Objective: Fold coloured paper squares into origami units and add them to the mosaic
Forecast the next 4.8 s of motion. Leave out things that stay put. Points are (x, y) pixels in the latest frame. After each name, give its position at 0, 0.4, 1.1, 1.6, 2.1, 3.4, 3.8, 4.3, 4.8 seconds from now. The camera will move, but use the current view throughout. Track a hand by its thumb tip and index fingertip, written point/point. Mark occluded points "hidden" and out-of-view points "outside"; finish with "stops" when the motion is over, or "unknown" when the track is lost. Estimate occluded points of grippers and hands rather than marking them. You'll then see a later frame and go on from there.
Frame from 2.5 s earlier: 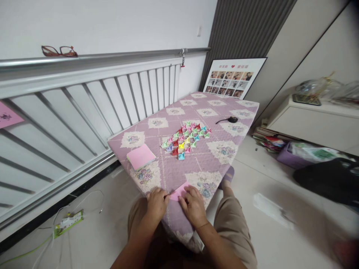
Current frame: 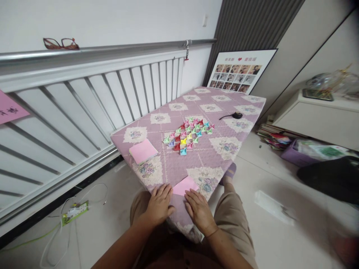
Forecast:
left hand: (174, 206)/(174, 190) (173, 193)/(174, 191) (175, 192)/(177, 191) (173, 169)/(177, 170) (179, 207)/(182, 196) (172, 191)/(170, 192) (172, 191)/(169, 192) (179, 194)/(184, 191) (178, 195)/(184, 192)
right hand: (187, 202)/(183, 196) (187, 199)/(184, 196) (186, 195)/(186, 195) (188, 186)/(188, 191) (190, 191)/(190, 191) (184, 191)/(188, 194) (184, 190)/(188, 194) (185, 190)/(188, 193) (184, 204)/(182, 194)

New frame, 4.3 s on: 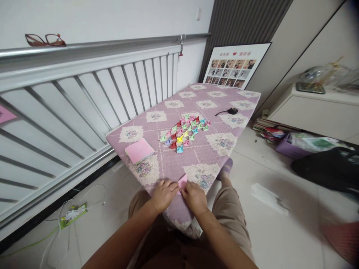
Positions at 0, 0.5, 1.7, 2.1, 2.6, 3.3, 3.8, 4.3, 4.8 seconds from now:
pink origami paper: (182, 183) (182, 184) (179, 186) (178, 189) (179, 197) (180, 204) (176, 201) (179, 201) (179, 206)
left hand: (176, 192)/(181, 189) (176, 194)/(181, 190) (163, 200)/(169, 193) (160, 202)/(166, 194) (179, 203)/(180, 205) (178, 203)/(181, 199) (176, 203)/(180, 201) (171, 206)/(173, 187) (176, 215)/(188, 208)
right hand: (182, 188)/(185, 191) (181, 202)/(179, 192) (185, 191)/(188, 184) (185, 193)/(185, 190) (178, 203)/(179, 204) (188, 208)/(186, 204) (184, 215)/(179, 207) (180, 218)/(175, 210) (183, 222)/(181, 225)

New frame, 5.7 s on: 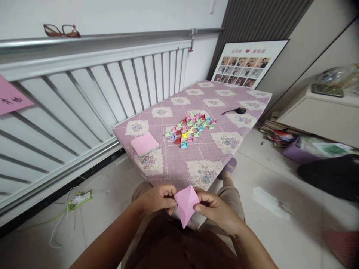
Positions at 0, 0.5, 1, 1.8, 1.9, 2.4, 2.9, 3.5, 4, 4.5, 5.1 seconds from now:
pink origami paper: (186, 204) (186, 197) (189, 192) (191, 191) (190, 192) (193, 198) (194, 201) (191, 203) (187, 200) (187, 186) (184, 184)
left hand: (179, 204)/(176, 202) (178, 198)/(181, 187) (190, 206)/(192, 202) (188, 203)/(190, 205) (187, 204)/(189, 205) (191, 204)/(192, 212) (192, 205)/(192, 216) (186, 195)/(185, 200) (180, 192)/(178, 199) (178, 184)/(180, 185) (177, 182)/(177, 178)
right hand: (194, 206)/(191, 209) (191, 197)/(187, 197) (193, 201)/(195, 207) (195, 194)/(194, 193) (197, 193)/(197, 185) (197, 192)/(196, 192) (198, 190)/(195, 193) (192, 189)/(192, 194) (187, 195)/(188, 199) (192, 185)/(190, 183) (191, 183)/(190, 179)

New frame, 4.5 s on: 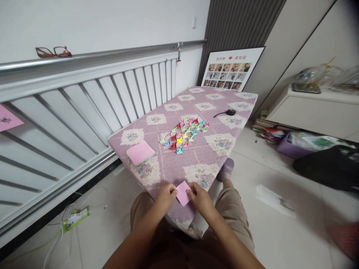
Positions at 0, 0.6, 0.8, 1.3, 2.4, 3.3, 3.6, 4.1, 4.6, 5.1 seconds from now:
left hand: (175, 191)/(177, 192) (174, 189)/(174, 184) (174, 189)/(176, 184) (174, 189)/(175, 188) (175, 200)/(181, 194) (177, 206)/(183, 197) (177, 207)/(183, 196) (177, 205)/(182, 194) (175, 209)/(181, 200) (178, 191)/(177, 183)

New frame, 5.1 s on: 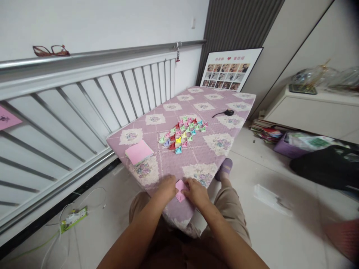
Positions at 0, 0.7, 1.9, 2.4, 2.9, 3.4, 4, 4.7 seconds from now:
pink origami paper: (180, 191) (180, 191) (179, 198) (178, 195) stops
left hand: (176, 191)/(175, 183) (176, 191)/(178, 184) (176, 201)/(175, 202) (173, 198)/(172, 200) (174, 196)/(170, 196) (173, 196)/(170, 197) (171, 198)/(170, 199) (174, 199)/(178, 197)
right hand: (184, 191)/(186, 185) (184, 191)/(184, 183) (183, 200)/(181, 200) (183, 196)/(187, 200) (184, 193)/(187, 197) (178, 210)/(175, 201) (175, 207)/(174, 192) (181, 201)/(177, 197)

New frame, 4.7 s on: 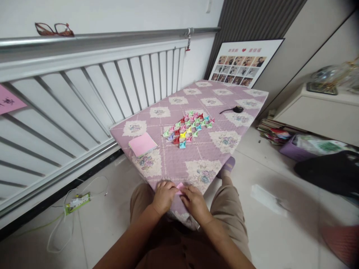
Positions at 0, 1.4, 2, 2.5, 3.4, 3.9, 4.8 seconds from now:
left hand: (176, 193)/(181, 191) (172, 191)/(175, 180) (179, 191)/(180, 190) (181, 194)/(181, 193) (181, 195)/(180, 194) (181, 195)/(181, 193) (177, 188)/(178, 177)
right hand: (183, 194)/(179, 190) (184, 184)/(183, 187) (185, 184)/(185, 188) (188, 184)/(187, 186) (186, 187)/(185, 190) (185, 188)/(184, 192) (185, 184)/(183, 187)

